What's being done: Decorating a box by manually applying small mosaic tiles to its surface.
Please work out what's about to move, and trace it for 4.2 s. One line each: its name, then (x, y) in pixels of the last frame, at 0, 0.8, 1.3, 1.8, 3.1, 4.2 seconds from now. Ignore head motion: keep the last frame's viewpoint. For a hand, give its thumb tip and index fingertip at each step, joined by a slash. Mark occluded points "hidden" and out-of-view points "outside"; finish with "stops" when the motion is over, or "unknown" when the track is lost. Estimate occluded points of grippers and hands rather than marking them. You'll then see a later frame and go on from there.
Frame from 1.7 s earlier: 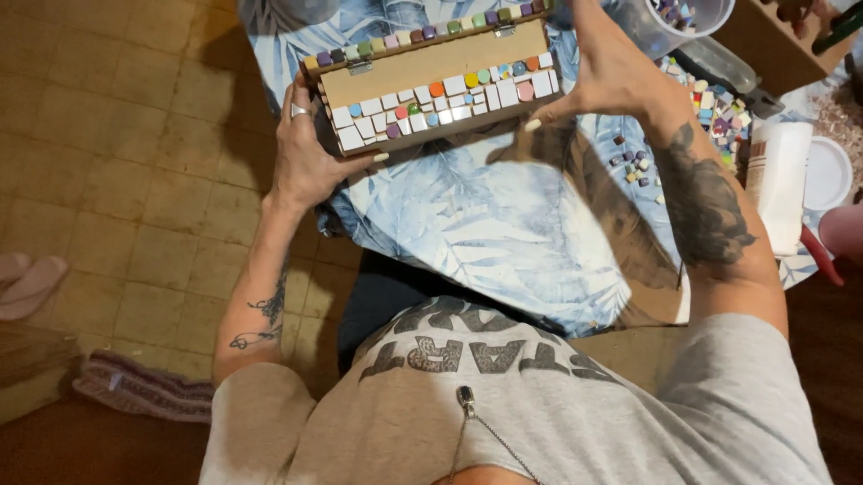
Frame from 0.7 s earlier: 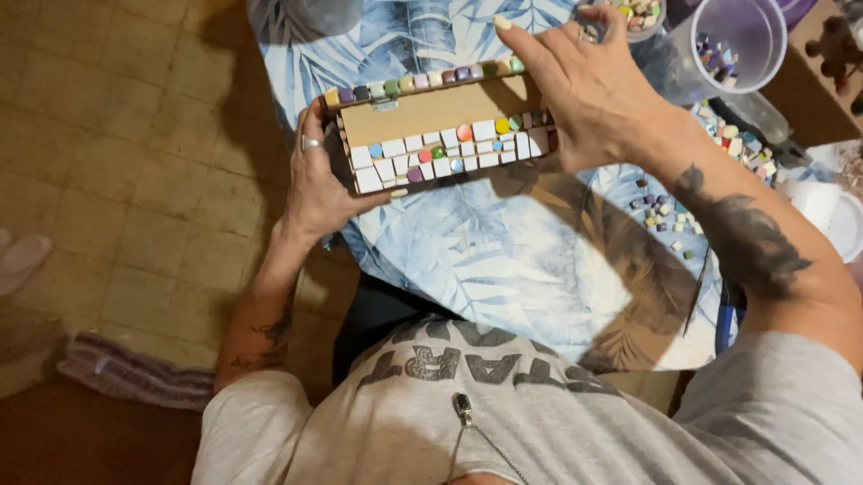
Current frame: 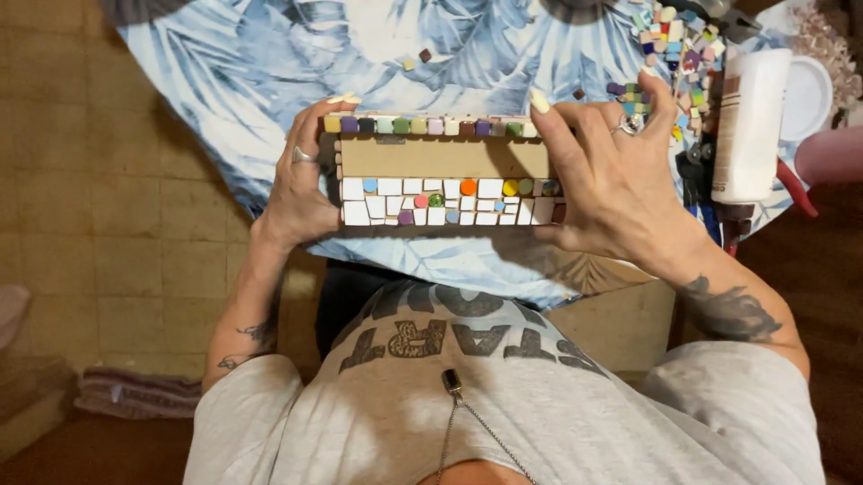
left hand: (386, 196)/(338, 104) (381, 188)/(338, 99) (378, 182)/(341, 101) (379, 185)/(342, 102) (382, 183)/(341, 102) (371, 181)/(345, 115)
right hand: (532, 232)/(546, 100) (514, 155)/(535, 100) (486, 121)/(494, 100) (487, 120)/(491, 100) (485, 152)/(502, 99) (701, 149)/(695, 151)

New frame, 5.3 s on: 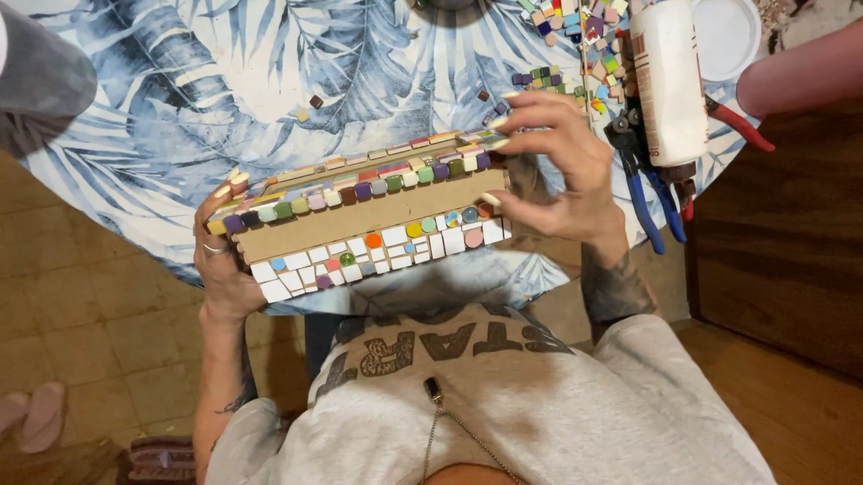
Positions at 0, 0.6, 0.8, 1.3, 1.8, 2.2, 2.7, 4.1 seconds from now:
right hand: (481, 191)/(499, 150) (460, 177)/(465, 159) (459, 176)/(465, 160) (454, 176)/(464, 162) (454, 176)/(464, 162) (453, 175)/(466, 160) (461, 175)/(468, 159) (564, 171)/(581, 134)

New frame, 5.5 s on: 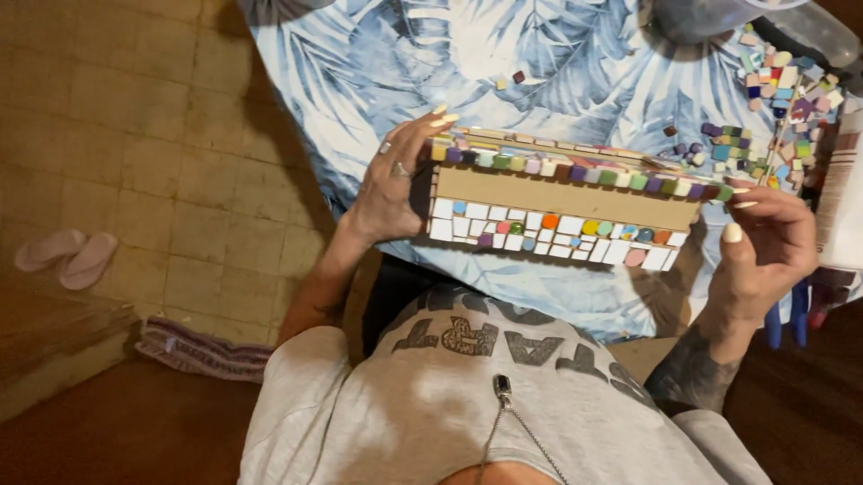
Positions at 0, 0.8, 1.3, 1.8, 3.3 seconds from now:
mosaic-tiled wooden box: (564, 202) (564, 178) (571, 173) (565, 171) (625, 187)
left hand: (465, 198)/(432, 125) (471, 202)/(435, 106) (464, 184)/(449, 112) (456, 172)/(443, 109) (446, 253)/(408, 133)
right hand: (735, 223)/(748, 212) (757, 163)/(777, 139) (523, 75)/(498, 54) (620, 106)/(615, 81) (627, 239)/(673, 162)

